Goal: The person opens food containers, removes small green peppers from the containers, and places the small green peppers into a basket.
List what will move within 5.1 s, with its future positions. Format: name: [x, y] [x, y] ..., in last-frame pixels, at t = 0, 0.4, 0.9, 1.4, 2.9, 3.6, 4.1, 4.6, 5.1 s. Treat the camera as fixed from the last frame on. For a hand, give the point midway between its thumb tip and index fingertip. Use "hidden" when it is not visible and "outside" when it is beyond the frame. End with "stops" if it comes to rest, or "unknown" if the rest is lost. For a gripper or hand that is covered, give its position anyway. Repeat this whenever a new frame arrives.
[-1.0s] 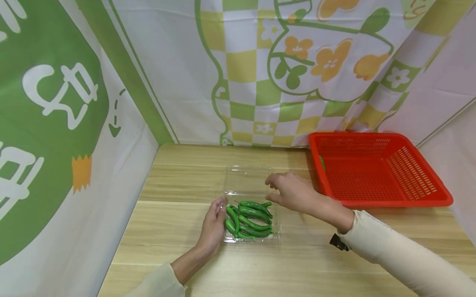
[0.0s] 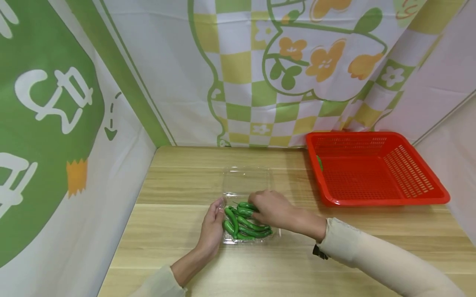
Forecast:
small green pepper: [248, 211] [245, 211] [243, 211] [242, 209] [244, 207] [246, 205] [252, 195] [261, 180] [277, 163]
right hand: [247, 211] [246, 212] [245, 213] [244, 212] [246, 210] [247, 208] [249, 199] [258, 186] [273, 169]

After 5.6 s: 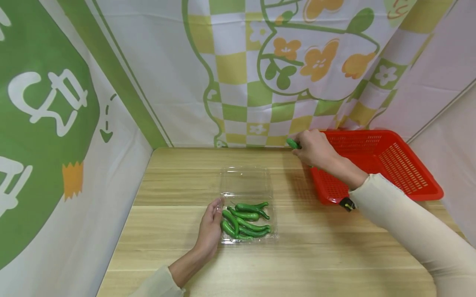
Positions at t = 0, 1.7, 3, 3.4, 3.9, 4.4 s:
small green pepper: [294, 144] [342, 162] [331, 172] [327, 175] stops
right hand: [291, 150] [327, 155] [316, 164] [315, 164] [317, 163] [319, 157]

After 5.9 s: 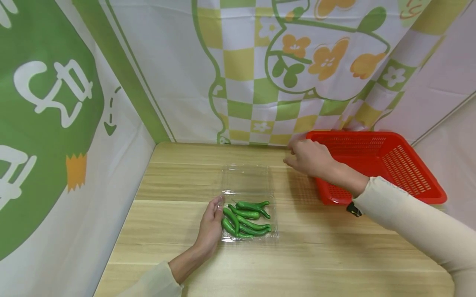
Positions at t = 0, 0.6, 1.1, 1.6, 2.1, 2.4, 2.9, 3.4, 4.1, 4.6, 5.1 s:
small green pepper: [252, 205] [252, 205] [252, 205] [252, 205] [243, 205] [241, 206] [241, 207] [240, 209] [244, 203] [250, 196] [256, 186]
right hand: [282, 158] [261, 175] [250, 192] [245, 205] [245, 210] [244, 209] [242, 207] [241, 210] [244, 207] [247, 201] [254, 193]

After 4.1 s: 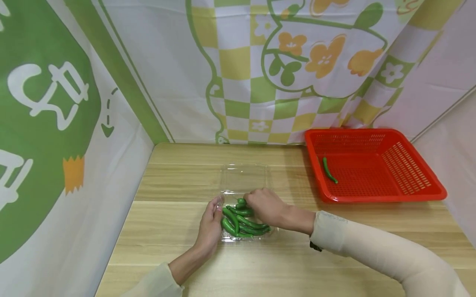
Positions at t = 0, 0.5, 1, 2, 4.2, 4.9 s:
small green pepper: [242, 202] [248, 195] [255, 185] [290, 152] hidden [344, 168]
right hand: [243, 206] [246, 200] [253, 192] [284, 161] unknown

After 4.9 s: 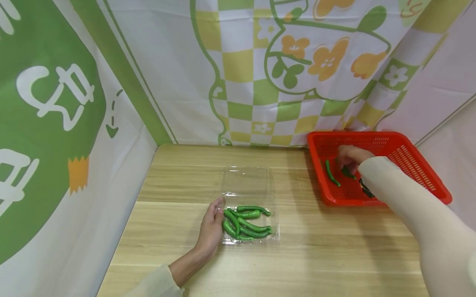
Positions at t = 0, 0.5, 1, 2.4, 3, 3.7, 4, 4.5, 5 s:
right hand: [332, 164] [331, 169] [330, 168] [328, 150] [318, 150] [295, 160] [278, 168] [263, 183] [252, 198]

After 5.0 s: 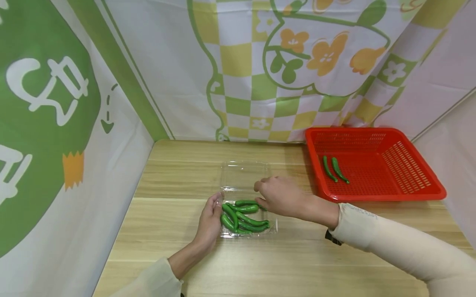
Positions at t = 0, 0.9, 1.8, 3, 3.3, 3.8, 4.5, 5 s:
small green pepper: [251, 221] [251, 221] [241, 215] [241, 210] [242, 207] [248, 202] [264, 184] [280, 166]
right hand: [250, 194] [245, 215] [244, 216] [243, 215] [243, 213] [246, 208] [259, 189] [273, 172]

